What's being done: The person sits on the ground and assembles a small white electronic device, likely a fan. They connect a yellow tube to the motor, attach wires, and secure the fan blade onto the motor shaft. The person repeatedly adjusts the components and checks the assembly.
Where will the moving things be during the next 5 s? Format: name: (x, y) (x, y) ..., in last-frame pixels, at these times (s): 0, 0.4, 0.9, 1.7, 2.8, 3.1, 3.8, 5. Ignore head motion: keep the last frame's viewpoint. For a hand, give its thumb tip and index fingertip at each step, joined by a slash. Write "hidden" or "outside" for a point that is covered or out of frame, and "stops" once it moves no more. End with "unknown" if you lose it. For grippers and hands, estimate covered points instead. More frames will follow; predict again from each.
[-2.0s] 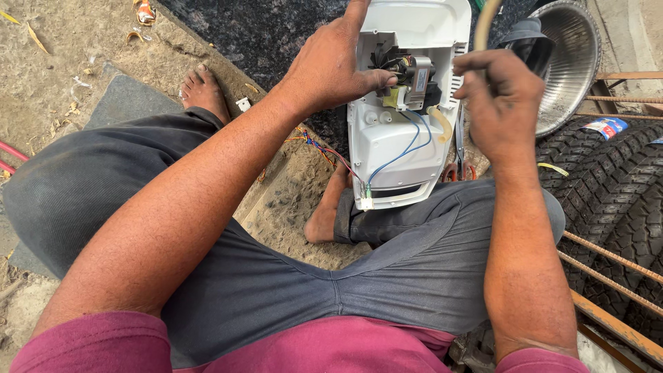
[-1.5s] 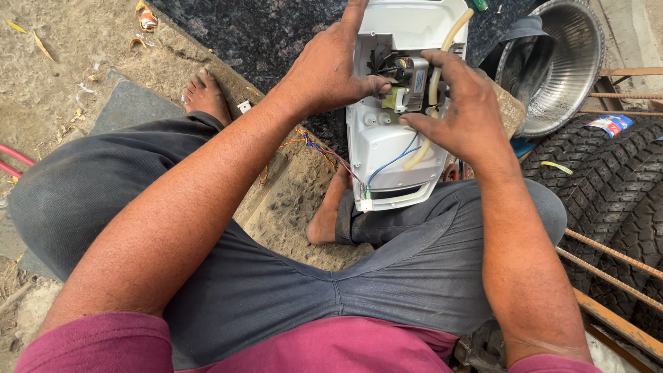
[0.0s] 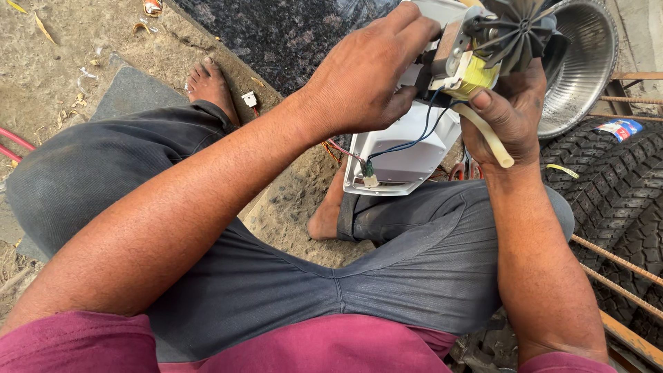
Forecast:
motor assembly with fan blade: (466, 58) (458, 64) (443, 68) (440, 76) (428, 79) (428, 69) (437, 93) (430, 65)
short yellow tube: (469, 3) hidden hidden (457, 30) (476, 16) (475, 20) (462, 19) (479, 67)
left hand: (411, 86)/(433, 31) (428, 113)/(454, 4) (437, 120)/(441, 11) (414, 111)/(431, 37) (449, 120)/(437, 47) (443, 106)/(440, 50) (442, 121)/(445, 82) (438, 90)/(432, 51)
right hand: (477, 97)/(491, 40) (468, 102)/(480, 39) (481, 87)/(470, 44) (489, 60)/(480, 45) (513, 66)/(502, 32) (505, 49)/(490, 33) (505, 52)/(486, 32) (469, 70)/(463, 51)

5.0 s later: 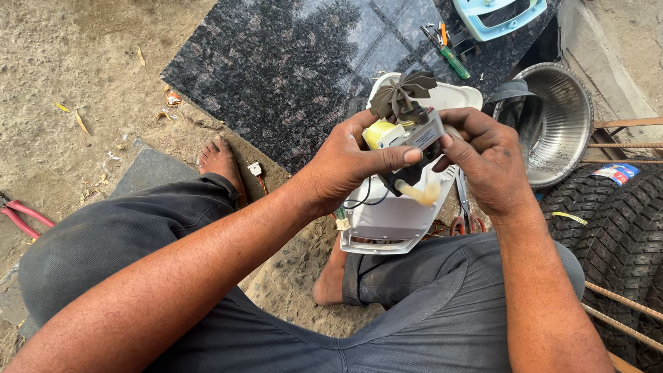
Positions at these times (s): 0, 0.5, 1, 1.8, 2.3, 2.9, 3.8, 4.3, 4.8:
motor assembly with fan blade: (406, 135) (405, 130) (410, 149) (396, 127) (374, 121) (366, 120) (359, 125) (361, 128) (365, 122)
short yellow tube: (453, 133) hidden hidden (474, 109) (418, 173) (379, 181) (384, 185) (379, 179) (384, 177)
left hand: (411, 158)/(407, 123) (409, 157)/(389, 106) (412, 153)/(407, 125) (407, 119)/(397, 109) (377, 102)/(379, 99) (363, 105)/(371, 100) (358, 107)/(370, 105) (362, 110)/(373, 104) (361, 108)/(371, 97)
right hand: (443, 137)/(437, 120) (443, 131)/(432, 124) (463, 122)/(444, 115) (473, 145)/(479, 131) (401, 179)/(410, 172) (374, 184)/(384, 178) (373, 184)/(382, 183) (370, 181)/(380, 177) (372, 180)/(377, 169)

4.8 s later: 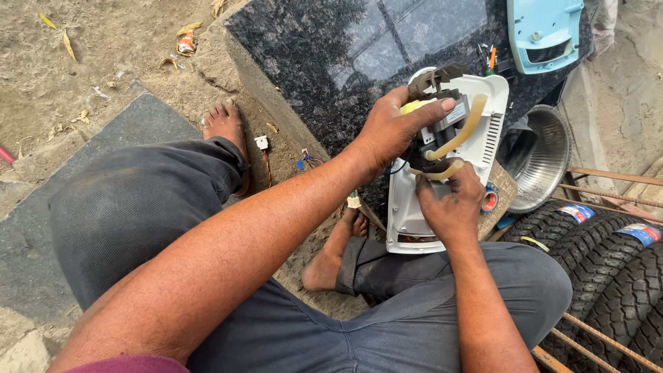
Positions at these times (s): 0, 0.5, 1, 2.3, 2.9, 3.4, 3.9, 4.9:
motor assembly with fan blade: (435, 119) (438, 123) (438, 123) (527, 172) (477, 161) (455, 137) stops
short yellow tube: (440, 174) (439, 171) (436, 174) (428, 189) (428, 189) (431, 178) (434, 168) (437, 172)
left hand: (447, 105)/(440, 97) (450, 112)/(437, 103) (461, 109)/(435, 97) (609, 94)/(551, 151) (449, 79)/(448, 78) (431, 112)/(460, 87) (426, 113)/(433, 98) (421, 126)/(425, 108)
right hand: (420, 174)/(429, 165) (418, 174)/(426, 162) (420, 187)/(433, 172) (520, 201)/(562, 146) (455, 186)/(498, 143) (434, 176)/(469, 130) (442, 168)/(474, 135) (447, 171)/(475, 123)

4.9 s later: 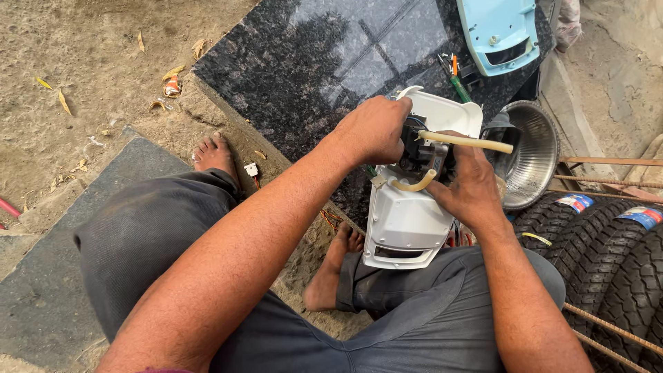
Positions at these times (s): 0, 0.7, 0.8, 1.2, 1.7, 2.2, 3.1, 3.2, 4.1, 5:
white plastic device housing: (421, 181) (416, 182) (411, 183) (397, 185) (399, 187) (397, 186) (408, 153) (406, 152) (403, 179) (386, 190)
motor assembly with fan blade: (427, 152) (427, 152) (425, 158) (413, 164) (414, 164) (408, 166) (406, 146) (405, 145) (410, 162) (409, 170)
short yellow tube: (415, 185) (415, 187) (412, 191) (410, 195) (411, 195) (391, 204) (389, 193) (388, 193) (400, 205) (411, 204)
left hand: (392, 141)/(395, 122) (390, 138)/(396, 112) (394, 136)/(397, 114) (396, 143)/(411, 121) (400, 143)/(415, 119) (383, 118)/(386, 116) (379, 146)/(387, 116) (380, 147)/(387, 117) (390, 154)/(384, 126) (392, 160)/(389, 133)
right hand: (426, 183)/(446, 132) (425, 184)/(441, 139) (426, 185)/(437, 141) (420, 182)/(429, 143) (417, 178)/(428, 143) (405, 193)/(417, 142) (407, 179)/(425, 127) (406, 177)/(424, 127) (414, 194)/(438, 154) (402, 192)/(409, 160)

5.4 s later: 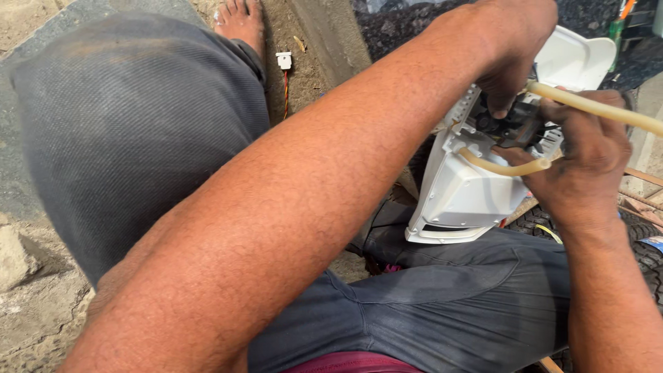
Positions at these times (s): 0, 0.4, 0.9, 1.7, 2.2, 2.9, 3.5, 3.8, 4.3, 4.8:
white plastic device housing: (495, 143) (498, 147) (498, 144) (501, 142) (509, 146) (522, 136) (555, 114) (550, 110) (518, 141) (475, 155)
motor assembly with fan blade: (515, 124) (519, 122) (500, 114) (513, 110) (514, 115) (522, 107) (551, 104) (546, 102) (520, 110) (499, 117)
short yellow tube: (502, 169) (493, 162) (458, 154) (455, 148) (460, 152) (478, 159) (534, 157) (531, 157) (475, 160) (443, 140)
left hand: (493, 110)/(506, 69) (496, 107)/(507, 55) (470, 106)/(497, 50) (483, 115)/(505, 49) (523, 114)/(545, 57) (524, 124)/(541, 70) (547, 128)/(555, 70) (548, 115)/(556, 72) (526, 99)/(525, 66) (526, 95)/(507, 78)
right hand: (501, 146)/(549, 110) (510, 153)/(553, 110) (509, 154)/(547, 130) (518, 151)/(525, 134) (524, 147)/(526, 131) (510, 151)/(547, 119) (528, 155)/(581, 114) (523, 154)/(573, 112) (521, 149)/(543, 123) unknown

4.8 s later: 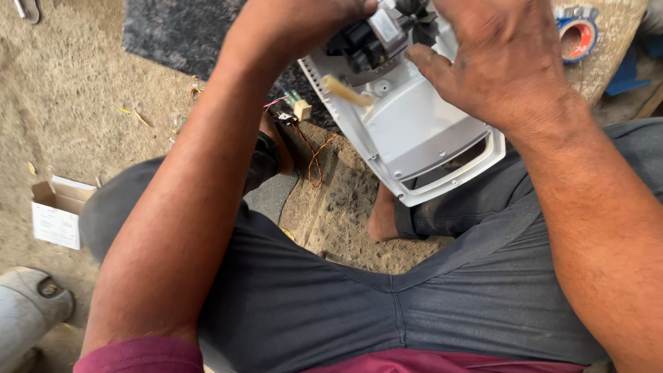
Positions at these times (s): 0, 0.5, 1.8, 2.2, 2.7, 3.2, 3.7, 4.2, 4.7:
white plastic device housing: (394, 78) (399, 75) (387, 61) (388, 67) (382, 57) (391, 56) stops
motor assembly with fan blade: (378, 31) (376, 29) (369, 29) (375, 27) (365, 27) (364, 24) (368, 23) (384, 17) (391, 17)
short yellow tube: (347, 92) (372, 89) (392, 92) (395, 89) (396, 88) (401, 82) (405, 77) (398, 82) (399, 83)
left hand: outside (364, 32)/(346, 2) (340, 60)/outside (339, 62)/outside (337, 48)/outside (338, 43)/outside (345, 44)/outside (371, 24)/outside (378, 26)/outside

